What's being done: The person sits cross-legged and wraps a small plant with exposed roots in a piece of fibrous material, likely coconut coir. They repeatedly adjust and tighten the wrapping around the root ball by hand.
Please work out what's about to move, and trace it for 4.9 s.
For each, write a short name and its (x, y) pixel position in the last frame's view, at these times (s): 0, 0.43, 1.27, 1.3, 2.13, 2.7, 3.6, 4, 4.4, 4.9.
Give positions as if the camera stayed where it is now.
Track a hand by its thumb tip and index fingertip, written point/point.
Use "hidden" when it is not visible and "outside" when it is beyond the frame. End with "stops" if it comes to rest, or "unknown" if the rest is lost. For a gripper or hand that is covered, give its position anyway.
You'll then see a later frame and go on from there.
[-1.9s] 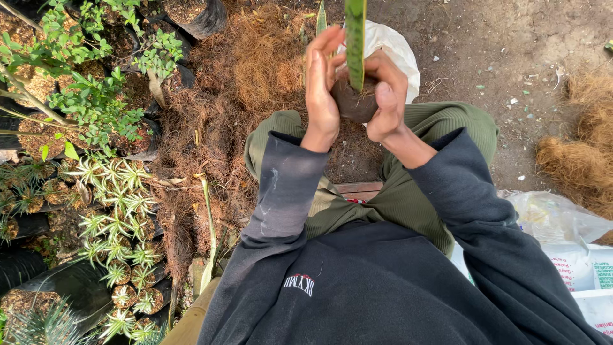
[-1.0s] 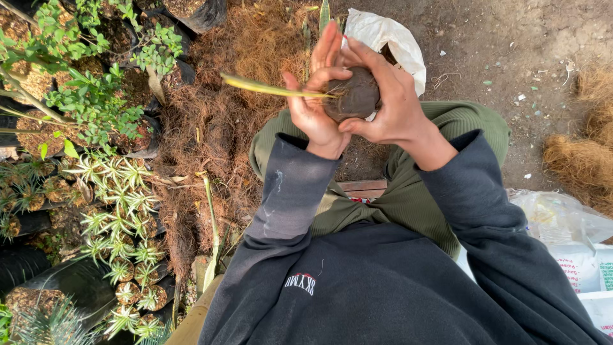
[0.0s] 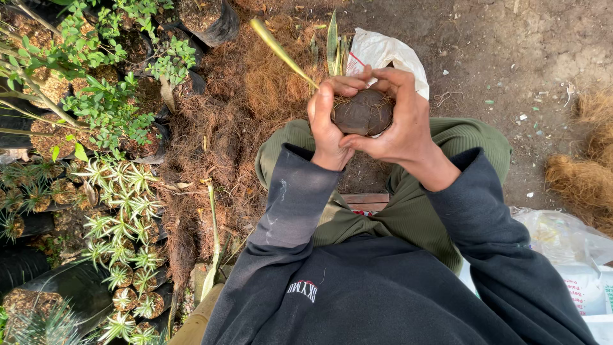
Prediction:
snake plant cutting with soil root ball: (363, 112) (360, 113) (362, 112) (361, 111) (378, 123) (376, 127) (367, 120) (365, 120) (361, 115) (376, 127)
left hand: (322, 87)/(350, 98) (320, 89)/(344, 101) (323, 84)/(348, 93) (324, 84)/(349, 94) (358, 82)/(397, 86) (355, 78)/(396, 87) (350, 83)/(386, 87) (346, 84)/(386, 83) (341, 83)/(381, 79) (361, 84)/(384, 92)
right hand: (339, 145)/(379, 73) (338, 145)/(363, 85) (346, 146)/(365, 82) (349, 148)/(367, 79) (366, 158)/(398, 115) (349, 142)/(352, 122) (348, 136)/(345, 110) (366, 146)/(345, 123) (359, 134)/(354, 103) (364, 158)/(378, 126)

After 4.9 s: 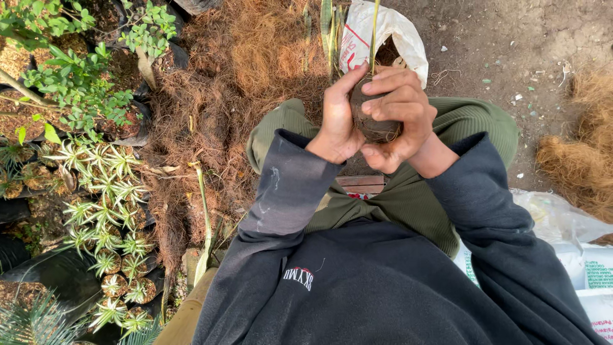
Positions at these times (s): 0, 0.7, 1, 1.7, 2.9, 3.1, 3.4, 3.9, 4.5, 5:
snake plant cutting with soil root ball: (376, 110) (376, 106) (379, 109) (369, 116) (361, 93) (361, 94) (364, 97) (360, 98) (372, 96) (373, 102)
left hand: (360, 60)/(385, 70) (360, 64)/(386, 71) (362, 63)/(385, 68) (311, 82)/(331, 28) (335, 64)/(363, 58) (330, 66)/(365, 60) (334, 62)/(368, 61) (330, 60)/(366, 53) (319, 67)/(370, 42) (344, 73)/(382, 48)
right hand: (363, 145)/(380, 110) (365, 140)/(394, 98) (369, 144)/(397, 103) (344, 146)/(360, 78) (333, 121)/(354, 61) (329, 118)/(366, 34) (332, 106)/(366, 53) (352, 83)/(370, 43) (350, 103)/(387, 48) (353, 114)/(393, 60)

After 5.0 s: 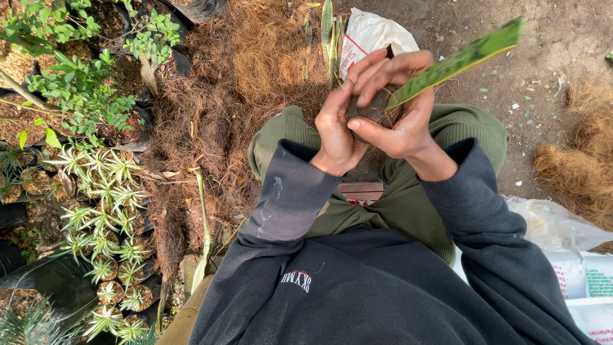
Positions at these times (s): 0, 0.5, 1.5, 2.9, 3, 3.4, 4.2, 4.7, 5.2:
snake plant cutting with soil root ball: (372, 109) (394, 114) (389, 118) (381, 115) (392, 117) (373, 121) (357, 115) (352, 110) (374, 101)
left hand: (343, 82)/(380, 57) (383, 97)/(381, 47) (384, 116)/(382, 67) (382, 92)/(385, 89) (387, 100)/(385, 80) (318, 90)/(318, 45) (328, 65)/(345, 76) (314, 69)/(327, 70) (336, 70)/(352, 46)
right hand: (352, 121)/(391, 69) (414, 136)/(419, 47) (407, 140)/(411, 54) (466, 57)/(418, 10) (460, 61)/(407, 9) (353, 144)/(352, 81) (355, 138)/(346, 82) (347, 115)/(340, 83) (376, 91)/(378, 74)

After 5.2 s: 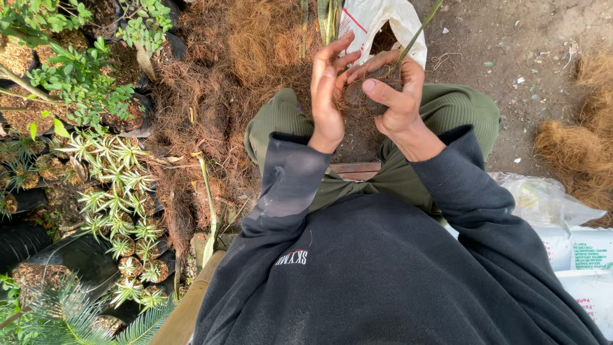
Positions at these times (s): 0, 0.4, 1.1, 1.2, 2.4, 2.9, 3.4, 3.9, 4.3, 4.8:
snake plant cutting with soil root ball: (368, 96) (352, 89) (352, 98) (350, 100) (359, 109) (355, 112) (360, 112) (359, 106) (354, 79) (351, 102)
left hand: (329, 65)/(346, 38) (314, 62)/(331, 36) (305, 64)/(348, 49) (302, 66)/(347, 47) (308, 70)/(358, 59) (303, 68)/(348, 45) (317, 75)/(359, 49) (356, 96)/(368, 84) (319, 67)/(350, 45) (330, 71)/(344, 77)
right hand: (370, 85)/(373, 67) (350, 95)/(345, 56) (360, 98)/(338, 80) (344, 102)/(333, 80) (360, 88)/(345, 57) (341, 102)/(346, 78) (383, 97)/(368, 58) (421, 76)/(445, 28) (344, 110)/(374, 67) (343, 126)/(364, 97)

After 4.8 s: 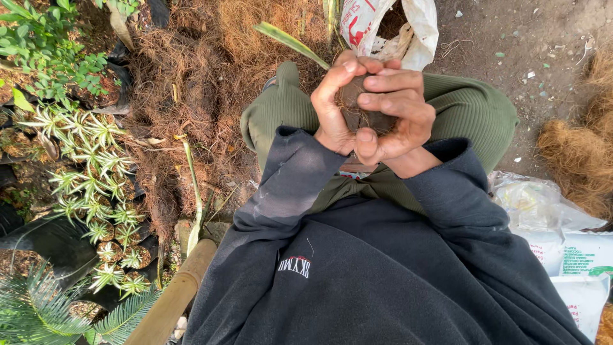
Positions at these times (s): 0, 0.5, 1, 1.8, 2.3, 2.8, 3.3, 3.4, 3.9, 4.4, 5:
snake plant cutting with soil root ball: (369, 103) (377, 101) (377, 101) (400, 82) (390, 92) (372, 99) (374, 119) (377, 120) (374, 111) (374, 112) (380, 117)
left hand: (346, 64)/(360, 71) (355, 59)/(372, 55) (355, 50)/(388, 55) (391, 64)/(397, 38) (393, 69)/(388, 74) (370, 81)/(366, 82) (389, 110)/(379, 102) (391, 108)/(380, 101) (351, 68)/(375, 59) (350, 69)/(396, 60) (344, 64)/(397, 71)
right hand: (360, 133)/(389, 104) (372, 119)/(385, 72) (358, 127)/(372, 86) (466, 69)/(444, 46) (451, 60)/(417, 51) (446, 95)/(422, 55) (419, 125)/(402, 39) (423, 123)/(403, 39) (337, 147)/(366, 82) (349, 137)/(358, 87) (353, 149)/(359, 114)

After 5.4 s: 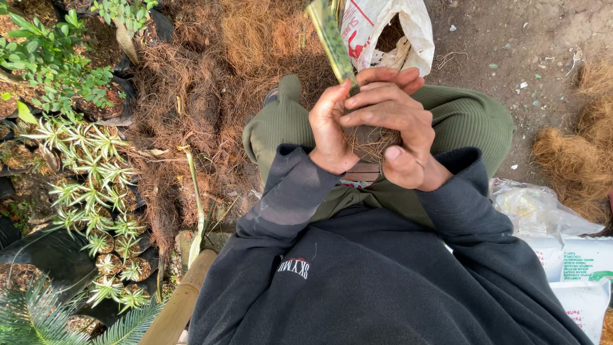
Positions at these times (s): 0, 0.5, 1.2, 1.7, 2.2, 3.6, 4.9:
snake plant cutting with soil root ball: (372, 128) (364, 126) (367, 128) (380, 132) (369, 132) (372, 134) (379, 142)
left hand: (343, 80)/(393, 78) (343, 81)/(384, 79) (338, 84)/(384, 83) (352, 81)/(388, 86) (332, 95)/(362, 77) (333, 100)/(382, 94) (353, 135)/(389, 111)
right hand: (391, 148)/(363, 112) (368, 130)/(369, 95) (367, 144)/(364, 111) (364, 146)/(362, 133) (358, 167)/(350, 123) (348, 160)/(416, 151) (355, 183)/(416, 141)

